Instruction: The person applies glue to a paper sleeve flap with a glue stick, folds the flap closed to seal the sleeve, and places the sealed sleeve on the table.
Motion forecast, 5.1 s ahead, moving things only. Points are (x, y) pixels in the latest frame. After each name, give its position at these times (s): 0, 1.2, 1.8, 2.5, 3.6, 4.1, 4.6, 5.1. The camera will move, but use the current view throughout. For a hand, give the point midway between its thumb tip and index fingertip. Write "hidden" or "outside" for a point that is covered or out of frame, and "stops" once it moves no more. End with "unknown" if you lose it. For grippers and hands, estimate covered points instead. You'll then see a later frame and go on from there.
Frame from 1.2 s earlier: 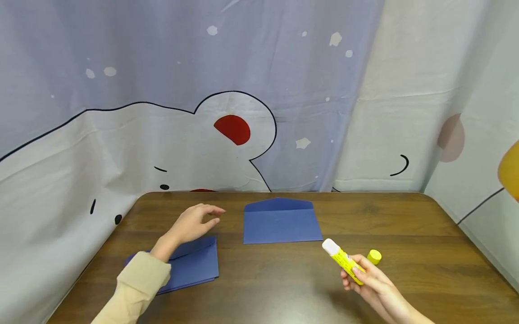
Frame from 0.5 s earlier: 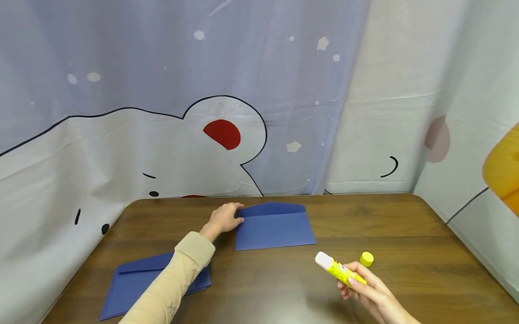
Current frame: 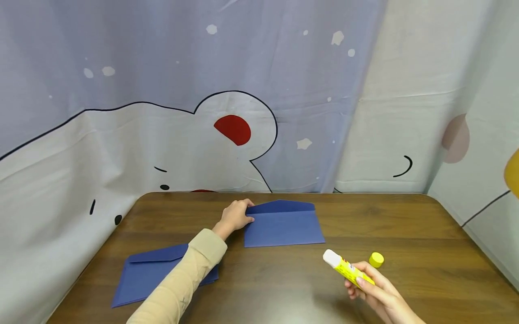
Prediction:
yellow glue stick: (347, 269) (344, 269) (342, 268) (342, 268) (292, 279) (293, 287) (304, 293) (300, 293)
blue paper envelope: (158, 274) (158, 274) (164, 273) (181, 261) (272, 314) (282, 317) (283, 323) outside
left hand: (254, 211) (203, 231) (139, 254) (152, 235) (242, 276) (255, 294) stops
right hand: (351, 273) (348, 273) (346, 272) (346, 271) (289, 278) (287, 288) (295, 296) (291, 295)

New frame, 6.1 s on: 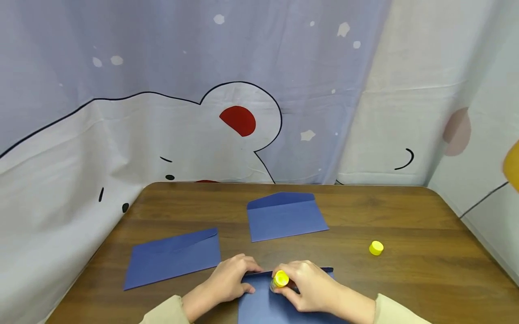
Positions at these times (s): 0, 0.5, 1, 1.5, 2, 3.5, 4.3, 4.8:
yellow glue stick: (279, 282) (285, 276) (288, 279) (262, 276) (325, 277) (303, 245) (286, 265) (289, 258)
left hand: (260, 279) (261, 279) (260, 279) (259, 280) (261, 278) (287, 296) stops
right hand: (276, 282) (278, 278) (280, 282) (260, 279) (317, 279) (301, 246) (286, 264) (290, 260)

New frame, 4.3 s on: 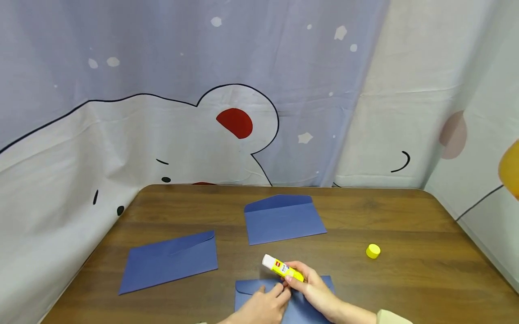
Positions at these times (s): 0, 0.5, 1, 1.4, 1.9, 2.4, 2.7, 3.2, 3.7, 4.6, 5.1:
yellow glue stick: (283, 268) (286, 262) (299, 271) (300, 270) (302, 265) (304, 262) (308, 263) stops
left hand: (286, 298) (284, 298) (291, 308) (279, 311) (271, 307) (253, 304) (251, 303) (250, 302) (297, 312) (286, 315) (273, 313)
right hand: (283, 268) (287, 263) (299, 272) (299, 272) (302, 267) (305, 265) (307, 265) stops

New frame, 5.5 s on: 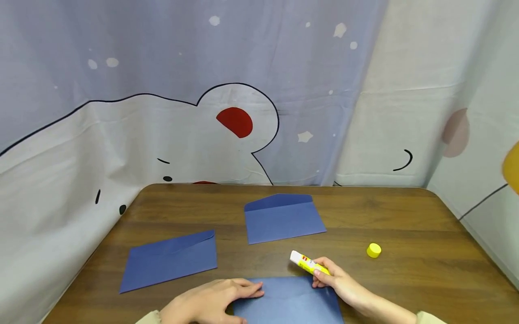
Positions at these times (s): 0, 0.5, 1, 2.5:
yellow glue stick: (310, 265) (311, 264) (324, 251) (339, 257)
blue paper envelope: (289, 304) (289, 305) (285, 297) (176, 260)
left hand: (259, 300) (261, 289) (260, 288) (160, 253)
right hand: (309, 266) (311, 264) (325, 253) (342, 259)

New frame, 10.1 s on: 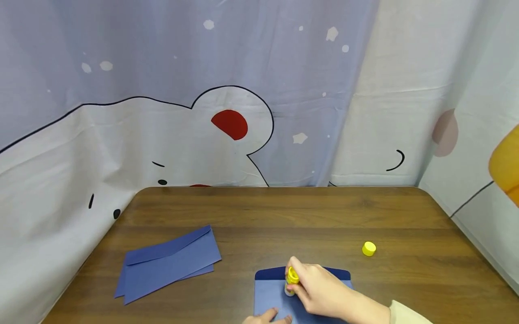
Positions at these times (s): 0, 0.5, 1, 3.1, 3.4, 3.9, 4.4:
yellow glue stick: (291, 282) (260, 275) (311, 286) (298, 289) (326, 282) (354, 278) (346, 279)
right hand: (284, 279) (257, 274) (305, 283) (295, 286) (321, 279) (346, 277) (337, 276)

